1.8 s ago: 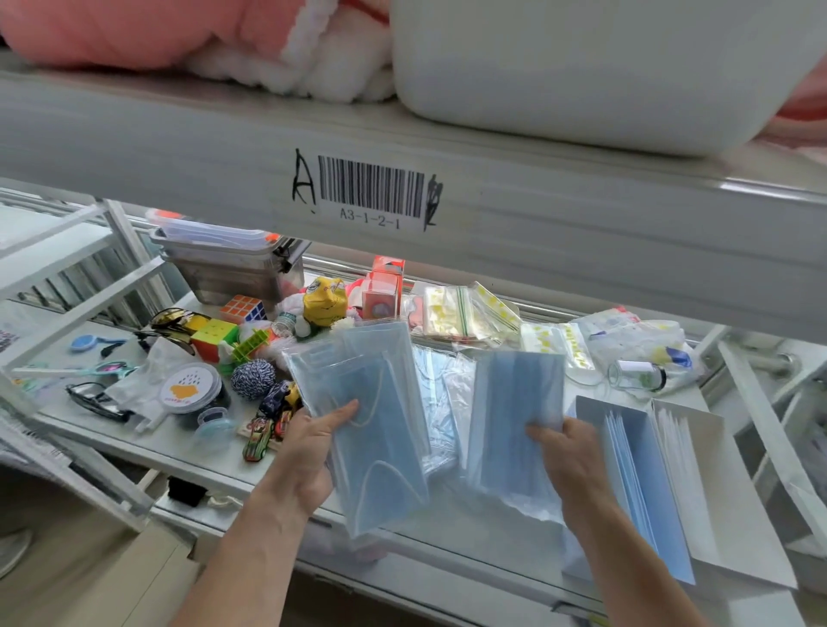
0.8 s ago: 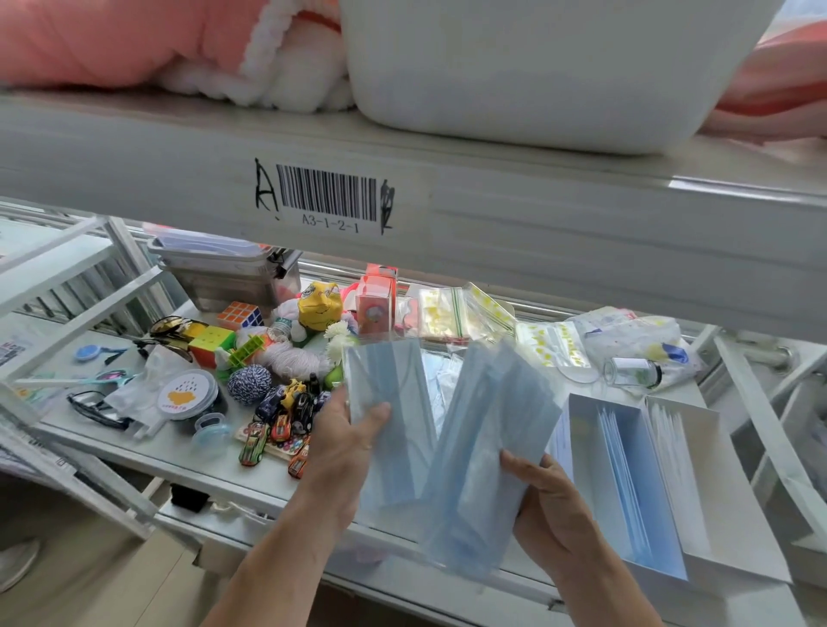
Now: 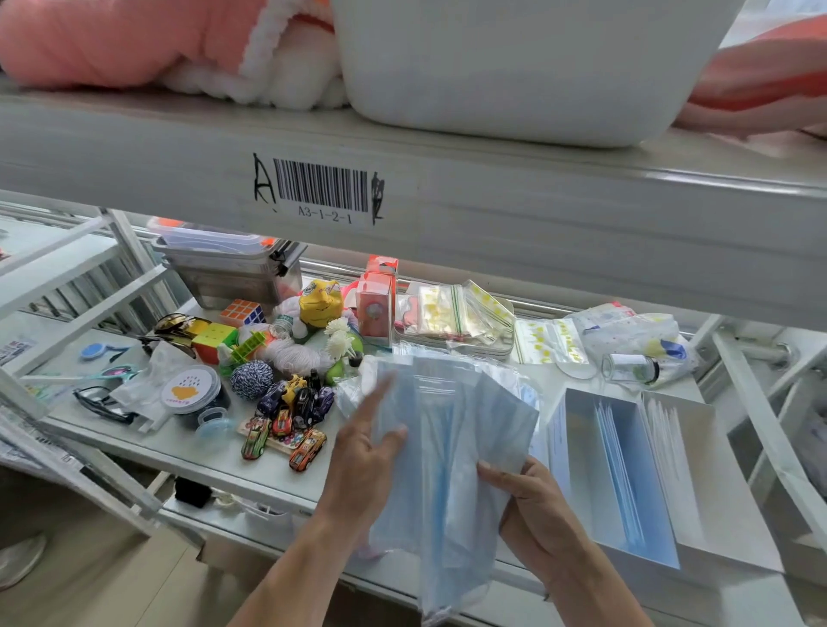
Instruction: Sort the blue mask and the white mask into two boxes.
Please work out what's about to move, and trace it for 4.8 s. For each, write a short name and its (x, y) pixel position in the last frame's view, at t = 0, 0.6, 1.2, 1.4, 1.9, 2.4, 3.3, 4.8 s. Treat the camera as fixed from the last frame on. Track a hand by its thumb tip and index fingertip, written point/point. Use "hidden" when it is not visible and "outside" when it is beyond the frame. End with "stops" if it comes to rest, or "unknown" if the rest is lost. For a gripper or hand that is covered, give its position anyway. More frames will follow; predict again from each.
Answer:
stack of wrapped blue masks: (446, 472) (448, 456) (457, 442) (474, 441) (447, 455) (419, 451) (437, 410) (647, 473)
left hand: (410, 422)/(409, 370) (413, 411)/(426, 420) (400, 396)/(406, 425) (372, 395)/(379, 421) (431, 425)/(445, 430) (400, 427)/(428, 429) (442, 414)/(405, 347) (588, 529)/(597, 517)
right hand: (473, 470)/(458, 449) (478, 468)/(468, 444) (496, 475)/(503, 434) (520, 465)/(523, 438) (441, 428)/(446, 424) (439, 436)/(433, 447) (442, 444)/(442, 418) (652, 472)/(662, 447)

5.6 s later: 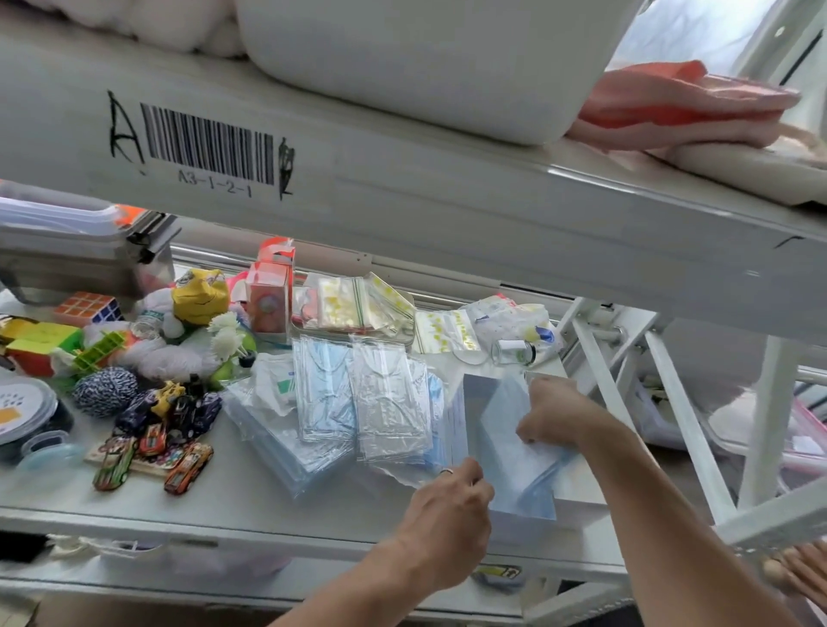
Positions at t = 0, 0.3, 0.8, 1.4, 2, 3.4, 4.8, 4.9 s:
stack of wrapped blue masks: (519, 446) (508, 446) (509, 419) (523, 441) stops
wrapped white masks: (390, 401) (390, 401) (390, 401) (390, 401) (398, 389) (459, 484) (651, 389) (693, 404)
left hand: (480, 499)/(480, 498) (480, 491)/(473, 502) (507, 460)/(509, 446) (552, 427)/(486, 425) (383, 394)/(354, 387) (451, 437)/(457, 443) (563, 385)/(561, 369) (540, 386)/(526, 364)
right hand: (531, 428)/(535, 414) (517, 420)/(517, 406) (510, 426)/(539, 393) (605, 443)/(594, 447) (421, 382)/(433, 368) (438, 500)/(419, 453) (603, 394)/(607, 383) (645, 399)/(661, 393)

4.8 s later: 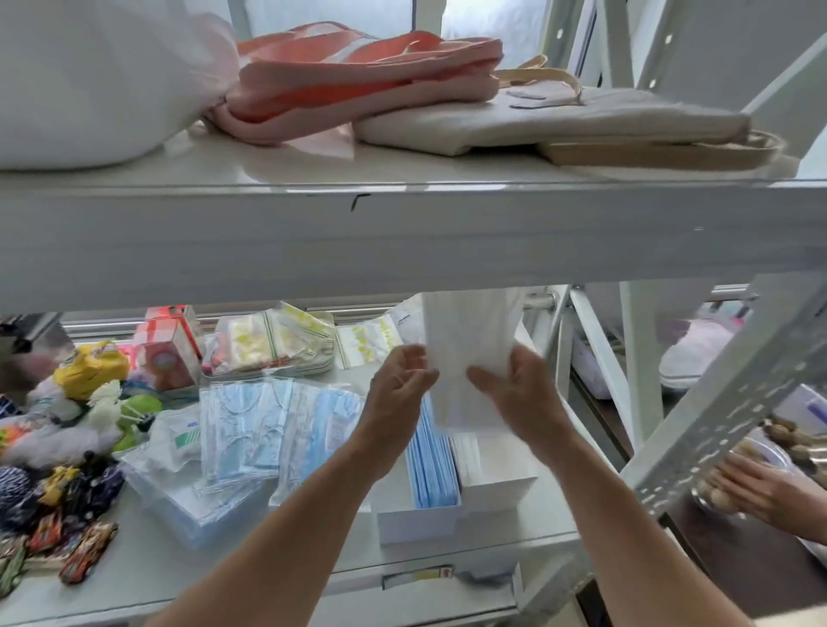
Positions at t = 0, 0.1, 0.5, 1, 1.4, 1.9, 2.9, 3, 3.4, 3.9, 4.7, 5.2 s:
wrapped white masks: (470, 359) (506, 365) (510, 403) (483, 423) (481, 423) (480, 424) (474, 421) (456, 412) stops
left hand: (431, 372)/(432, 355) (416, 378)/(406, 358) (435, 438)/(420, 425) (446, 449)/(419, 425) (444, 446)/(417, 422) (443, 447)/(418, 422) (445, 441)/(402, 397) (456, 426)/(430, 373) (468, 447)/(470, 444) (496, 433)/(484, 400) (427, 427)/(408, 408) (286, 459)/(269, 439)
right hand: (470, 371)/(472, 359) (510, 366)/(521, 356) (522, 391)/(519, 375) (484, 428)/(495, 403) (500, 420)/(503, 403) (489, 386)/(498, 388) (492, 425)/(492, 434) (485, 428)/(483, 440) (522, 453)/(523, 426) (502, 444)/(519, 434) (452, 408)/(448, 413) (409, 385)/(429, 350)

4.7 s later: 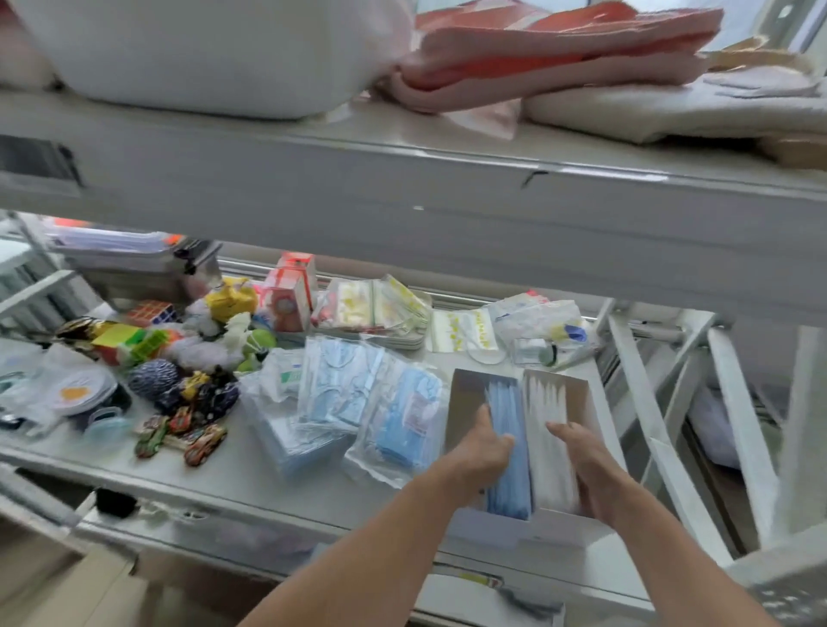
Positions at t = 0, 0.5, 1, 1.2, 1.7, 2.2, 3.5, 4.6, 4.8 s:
wrapped blue masks: (340, 383) (340, 379) (339, 379) (348, 382) (400, 370) (224, 423) (170, 421) (191, 443) (216, 442)
clear bag of blue masks with label: (404, 419) (404, 419) (398, 411) (404, 405) (411, 402) (398, 415) stops
wrapped white masks: hidden hidden hidden hidden (307, 414) (309, 432) (334, 350) (319, 351) (308, 406)
left hand: (510, 433)/(493, 408) (369, 421)/(357, 398) (327, 397)/(316, 370) (335, 396)/(302, 364) (398, 403)/(393, 399) (236, 448)/(232, 444) (179, 448)/(170, 433) (190, 473)/(186, 449) (212, 469)/(208, 447)
right hand: (541, 422)/(534, 426) (504, 386)/(533, 356) (357, 418)/(398, 382) (375, 432)/(403, 407) (406, 422)/(412, 402) (311, 416)/(320, 399) (349, 363)/(349, 383) (311, 339)/(315, 339) (296, 403)/(304, 390)

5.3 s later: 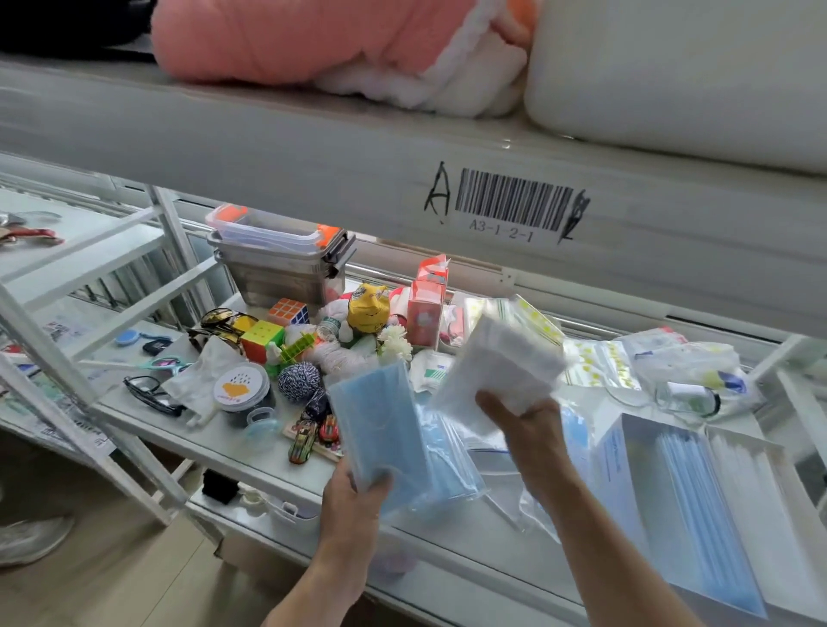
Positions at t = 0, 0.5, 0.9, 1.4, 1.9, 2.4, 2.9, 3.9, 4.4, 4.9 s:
wrapped blue masks: (381, 437) (389, 414) (556, 437) (660, 496) (663, 502) stops
wrapped white masks: (498, 375) (487, 373) outside outside outside outside outside outside (817, 527) (776, 519)
left hand: (394, 476)/(389, 455) (406, 456)/(404, 436) (580, 504)/(572, 473) (665, 538)/(664, 515) (662, 529)/(664, 512) (666, 530)/(665, 516) (658, 537)/(670, 515) (654, 541)/(668, 522) (652, 539)/(667, 519) (660, 539)/(668, 522)
right hand: (479, 400)/(485, 390) (483, 399)/(482, 406) outside outside outside outside outside outside/(807, 505) (818, 501)/(796, 476) (777, 494)/(787, 485)

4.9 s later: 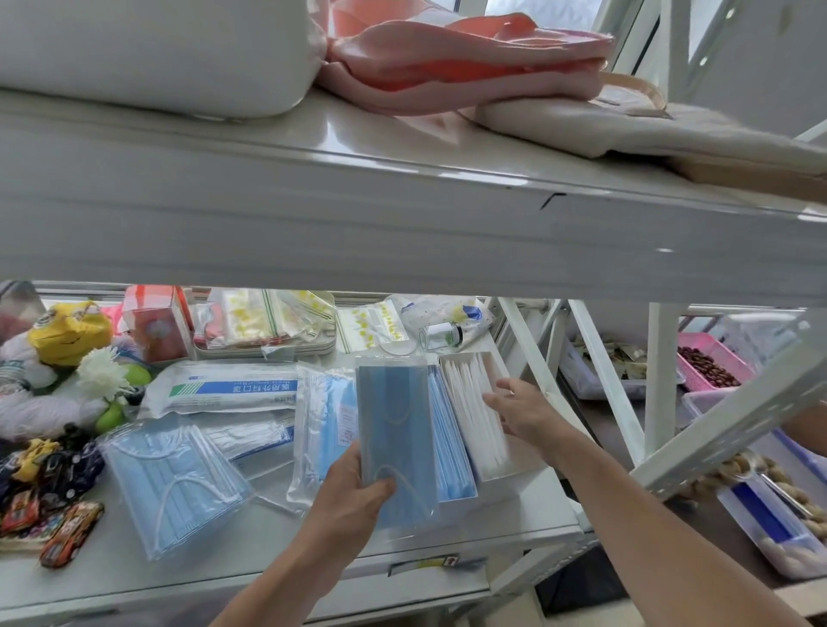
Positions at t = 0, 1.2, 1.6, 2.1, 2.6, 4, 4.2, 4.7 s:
wrapped blue masks: (395, 443) (436, 434) (523, 397) (439, 406) (406, 417) (411, 454) stops
stack of wrapped blue masks: (174, 481) (174, 481) (174, 481) (174, 481) (174, 481) (144, 540) (202, 521) (285, 501)
single wrapped white mask: hidden hidden hidden hidden hidden (417, 370) (564, 375) (566, 424)
left hand: (395, 473)/(399, 455) (393, 429)/(413, 442) (422, 452)/(423, 443) (480, 527)/(467, 488) (252, 494)/(237, 467) (128, 610)/(141, 561) (193, 575)/(193, 558) (279, 551)/(292, 517)
right hand: (484, 395)/(495, 384) (452, 435)/(446, 431) (506, 408)/(518, 384) (439, 403)/(439, 387) (401, 417)/(414, 368) (451, 325)/(468, 295) (569, 325)/(586, 327) (546, 373)/(538, 367)

